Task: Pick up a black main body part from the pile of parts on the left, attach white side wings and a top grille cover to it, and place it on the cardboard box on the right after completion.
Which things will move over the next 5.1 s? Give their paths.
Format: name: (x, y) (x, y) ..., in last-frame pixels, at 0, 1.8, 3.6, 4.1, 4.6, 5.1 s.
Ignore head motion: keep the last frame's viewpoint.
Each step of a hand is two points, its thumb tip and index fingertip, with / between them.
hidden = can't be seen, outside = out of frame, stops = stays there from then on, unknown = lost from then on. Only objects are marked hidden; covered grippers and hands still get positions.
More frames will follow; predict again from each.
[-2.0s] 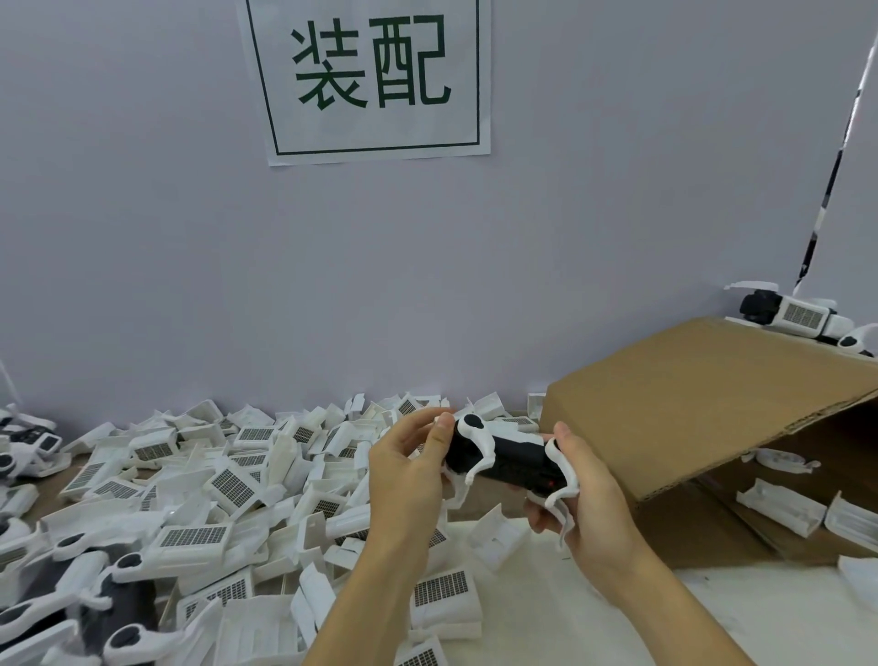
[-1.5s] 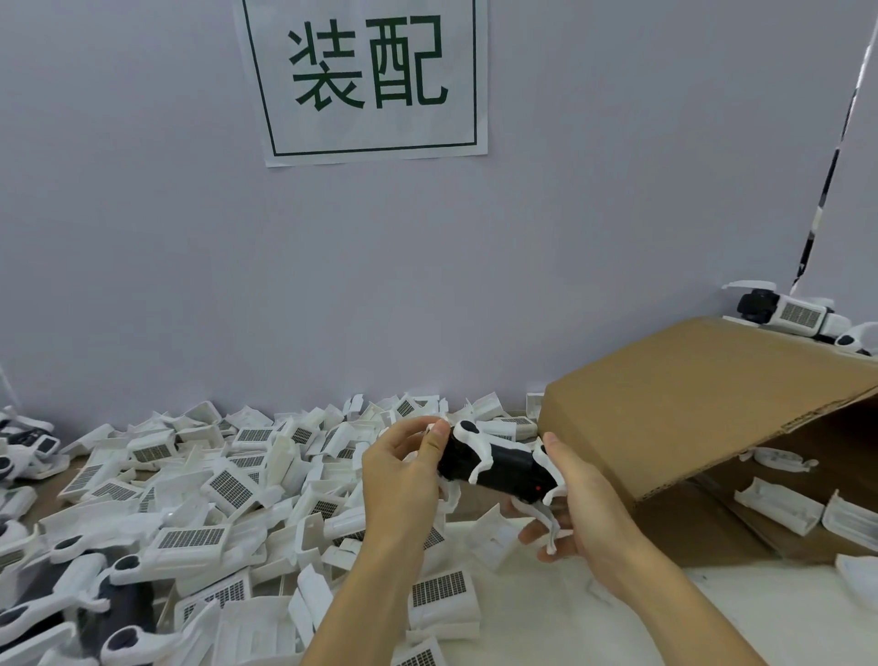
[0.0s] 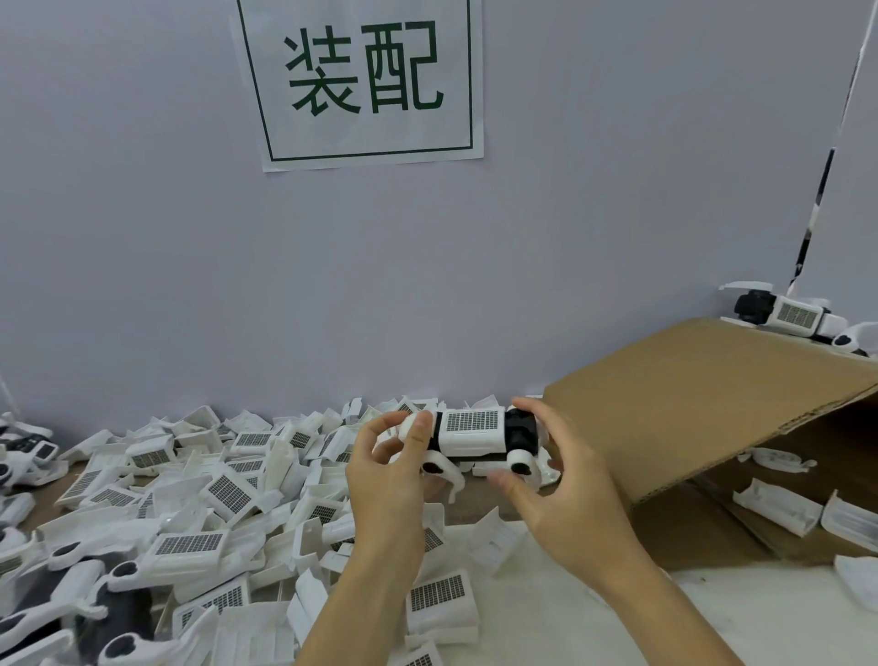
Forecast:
black and white robot dog toy: (473, 439) (597, 353) hidden hidden hidden hidden
left hand: (427, 413)/(416, 416) (397, 436)/(422, 422) unknown
right hand: (488, 467)/(509, 401) (619, 370)/(582, 385) unknown

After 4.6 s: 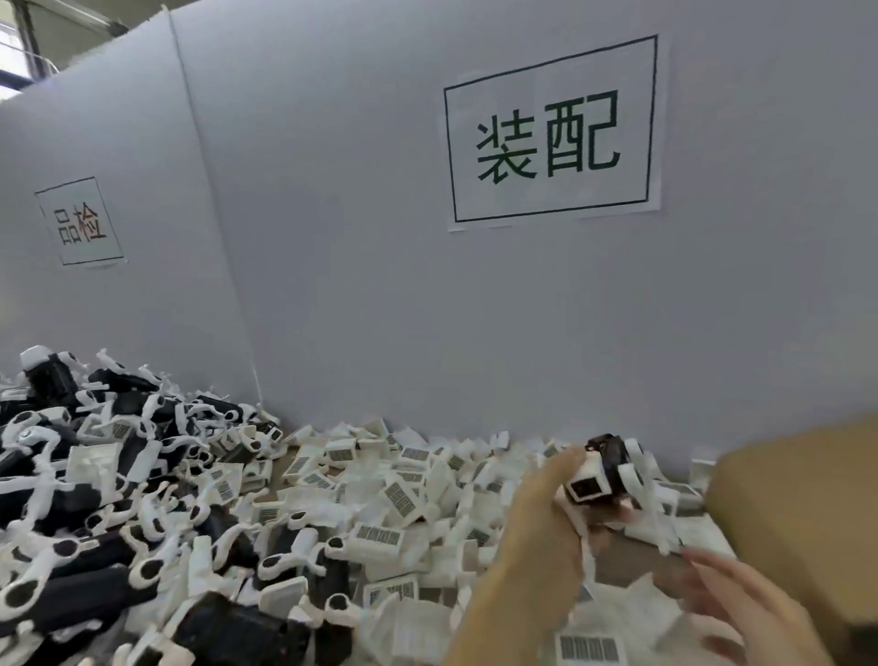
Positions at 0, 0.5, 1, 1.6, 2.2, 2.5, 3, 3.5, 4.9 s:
black robot dog body with white legs: hidden (623, 574) (693, 519) (647, 520) (660, 520) (656, 523) (691, 550) (696, 550) (617, 512)

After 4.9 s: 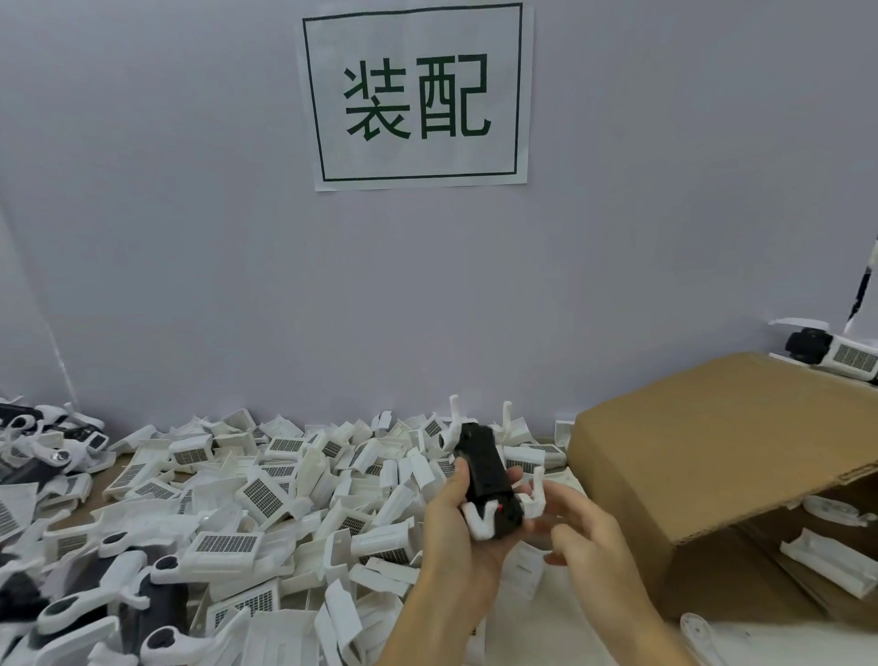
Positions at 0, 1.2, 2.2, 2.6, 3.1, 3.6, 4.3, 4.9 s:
black robot dog body with white legs: (488, 477) (507, 477) (508, 480) (504, 484) (510, 480) (480, 458) (498, 458) (469, 448)
left hand: (469, 457)/(515, 469) (489, 466)/(519, 466) (491, 466)/(526, 472) (488, 472)/(519, 482) (490, 467)/(523, 476) (500, 447)/(503, 463) (488, 437)/(535, 462) (470, 437)/(479, 435)
right hand: (554, 536)/(519, 488) (509, 526)/(511, 474) (509, 527)/(507, 476) (507, 530)/(501, 482) (510, 528)/(506, 478) (512, 505)/(524, 454) (525, 491)/(503, 489) (506, 566)/(517, 522)

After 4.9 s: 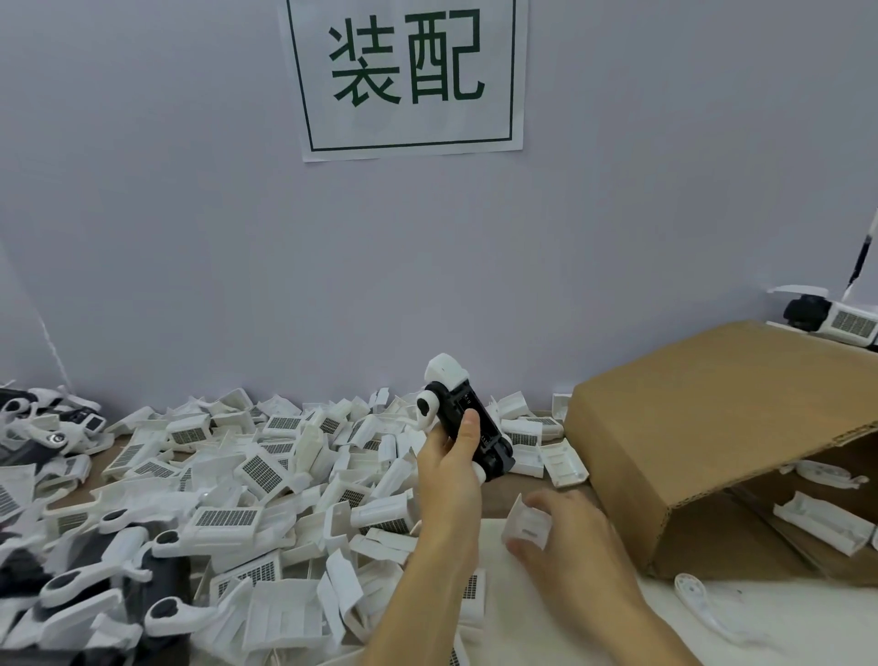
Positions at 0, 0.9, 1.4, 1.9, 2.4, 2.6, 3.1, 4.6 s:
black robot dog body with white legs: (466, 420) (531, 458) (541, 467) (535, 462) (532, 459) (525, 455) (515, 448) (489, 447)
white cover with small slot: (528, 523) (583, 459) (565, 468) (545, 461) (541, 459) (534, 455) (518, 448) hidden
left hand: (467, 409)/(477, 407) (539, 450)/(550, 445) (528, 458)/(559, 450) (517, 450)/(548, 436) (516, 437)/(543, 431) (502, 437)/(540, 436) (488, 429)/(530, 437) (471, 421)/(503, 431)
right hand: (504, 533)/(515, 491) (552, 470)/(551, 462) (541, 451)/(547, 452) (536, 455)/(527, 456) (538, 452)/(523, 455) (513, 466)/(516, 442) (494, 481)/(515, 424) (819, 468)/(795, 474)

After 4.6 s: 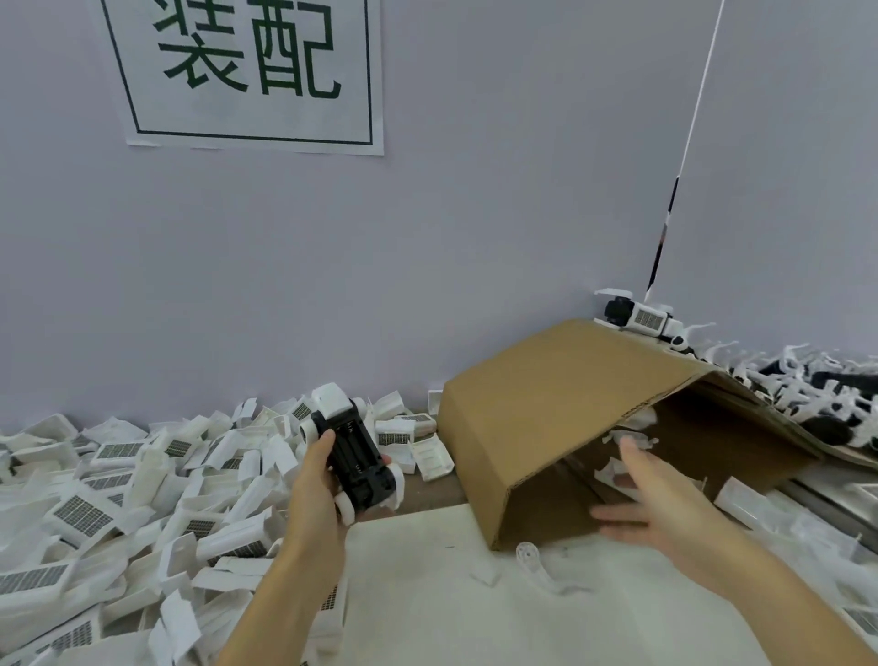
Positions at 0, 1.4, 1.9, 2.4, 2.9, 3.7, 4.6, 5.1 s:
black robot dog body with white legs: (353, 453) (336, 423) (365, 445) (415, 481) (397, 495) (381, 473) (382, 480) (391, 487)
white grille cover: (432, 457) (403, 461) (421, 489) (427, 481) (405, 492) (387, 472) (384, 483) (390, 489)
left hand: (333, 429)/(367, 435) (318, 406)/(347, 406) (356, 420)/(373, 419) (398, 470)/(426, 458) (376, 494)/(410, 478) (370, 451)/(397, 453) (365, 438)/(409, 460) (373, 448)/(417, 464)
right hand: (614, 440)/(603, 445) (414, 451)/(416, 462) (399, 491)/(435, 452) (414, 452)/(409, 447) (397, 485)/(379, 478) (383, 465)/(370, 458) (387, 463)/(366, 456) (391, 455)/(369, 457)

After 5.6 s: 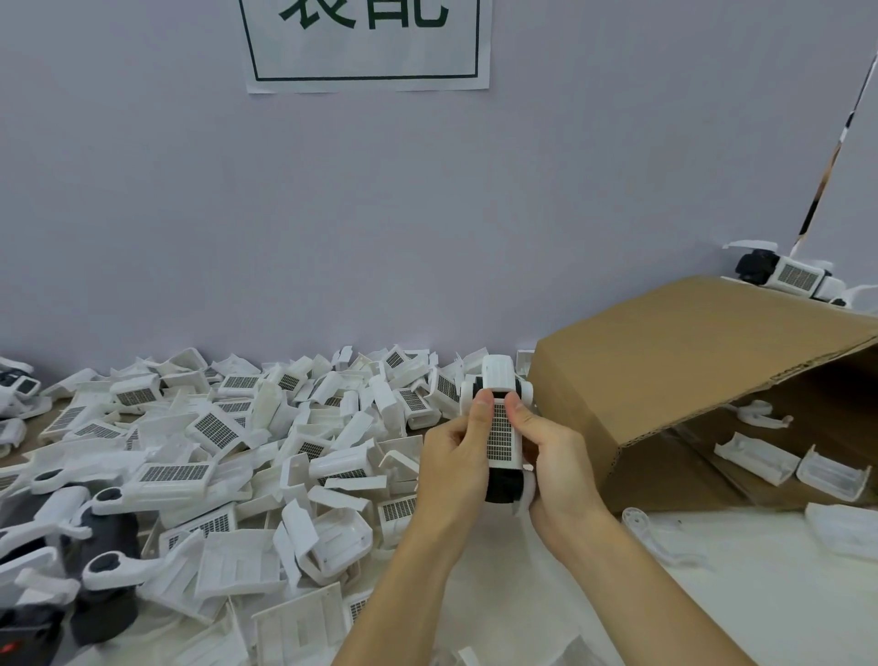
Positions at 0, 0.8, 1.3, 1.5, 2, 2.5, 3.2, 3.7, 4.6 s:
black robot dog body with white legs: (501, 430) (496, 424) (506, 420) (502, 418) (487, 406) (471, 392) (509, 406) (508, 421) (505, 423)
white grille cover: (501, 431) (496, 423) (504, 419) (501, 417) (487, 401) (470, 388) (515, 387) hidden hidden
left hand: (490, 388)/(526, 426) (488, 395)/(520, 420) (487, 404)/(514, 422) (483, 403)/(508, 416) (486, 412)/(500, 403) (458, 385)/(486, 390) (425, 373)/(432, 352) (450, 395)/(462, 382) (444, 382)/(452, 380)
right hand: (499, 395)/(477, 397) (501, 398)/(473, 406) (512, 397)/(491, 402) (509, 398)/(487, 399) (498, 407)/(476, 407) (463, 429)/(475, 386) (535, 388)/(519, 408) (551, 394)/(512, 419) (536, 394)/(500, 427)

